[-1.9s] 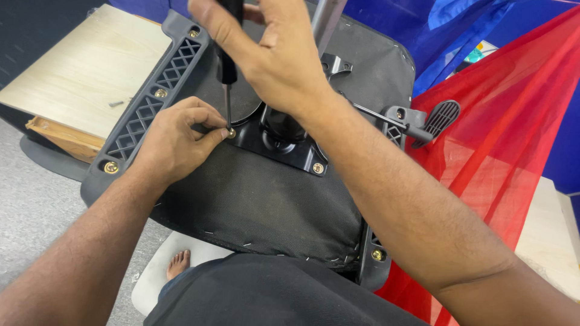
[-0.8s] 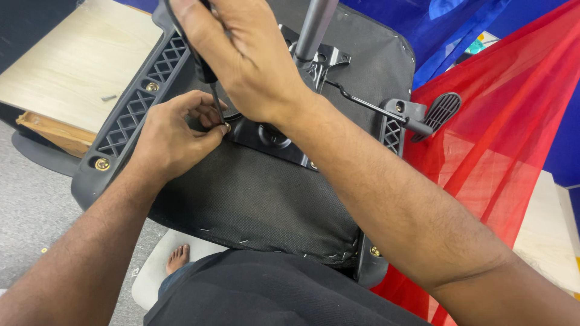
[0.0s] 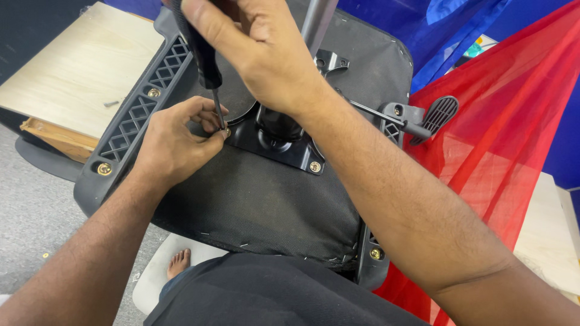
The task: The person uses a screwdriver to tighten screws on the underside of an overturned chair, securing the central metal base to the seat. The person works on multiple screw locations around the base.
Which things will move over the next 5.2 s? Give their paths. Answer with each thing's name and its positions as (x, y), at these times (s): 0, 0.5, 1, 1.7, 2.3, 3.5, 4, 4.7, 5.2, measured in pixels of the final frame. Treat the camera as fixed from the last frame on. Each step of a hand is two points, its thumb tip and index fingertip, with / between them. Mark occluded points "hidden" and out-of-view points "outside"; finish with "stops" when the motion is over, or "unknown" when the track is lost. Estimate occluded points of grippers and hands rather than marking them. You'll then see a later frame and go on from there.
black-handled screwdriver: (205, 54) (224, 57) (220, 59) (214, 60) (208, 59) (212, 58) (212, 60) (218, 61) (210, 57)
left hand: (223, 135)/(222, 114) (223, 136)/(220, 125) stops
right hand: (183, 15)/(183, 11) (196, 16)/(201, 9) (191, 29)/(200, 12) (186, 21)/(185, 15) (175, 29)/(178, 13) (191, 18)/(188, 8) (196, 24)/(189, 11) (196, 32)/(200, 24) (187, 37)/(192, 10)

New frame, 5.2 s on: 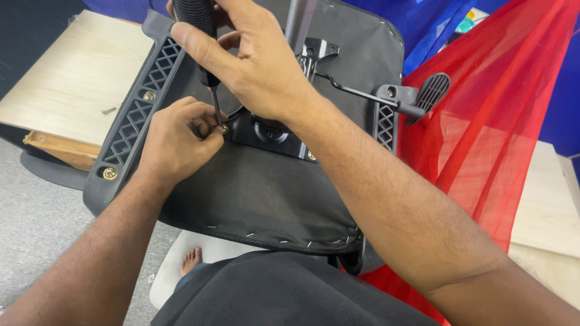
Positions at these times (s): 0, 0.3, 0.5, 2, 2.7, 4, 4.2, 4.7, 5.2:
black-handled screwdriver: (204, 53) (198, 50) (204, 49) (169, 44) (158, 39) (152, 43) (143, 47) (160, 45) (168, 49)
brass screw: (224, 129) (221, 125) (216, 126) hidden (182, 127) (195, 130) (195, 130) (195, 130) hidden
left hand: (217, 134)/(221, 121) (218, 128)/(219, 115) (218, 128)/(218, 117) (202, 127)/(210, 118) (208, 133)/(216, 123) (216, 130)/(217, 122) stops
right hand: (181, 34)/(183, 8) (184, 43)/(183, 11) (181, 33)/outside (164, 15)/outside (149, 14)/outside (134, 24)/outside (125, 26)/outside (127, 17)/outside (140, 19)/outside

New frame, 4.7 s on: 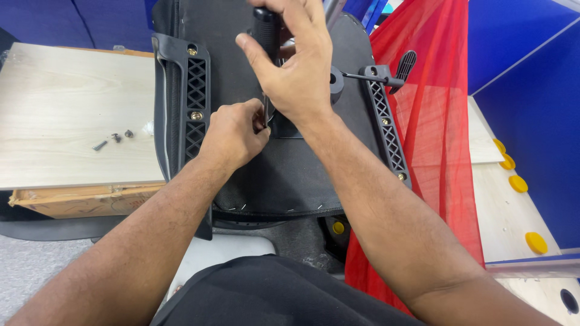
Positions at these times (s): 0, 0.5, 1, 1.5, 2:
black-handled screwdriver: (266, 62) (270, 64) (262, 60) (272, 59) (277, 58)
right hand: (241, 42)/(257, 4) (245, 43)/(263, 3) (242, 56)/(254, 7) (257, 42)/outside (265, 39)/outside

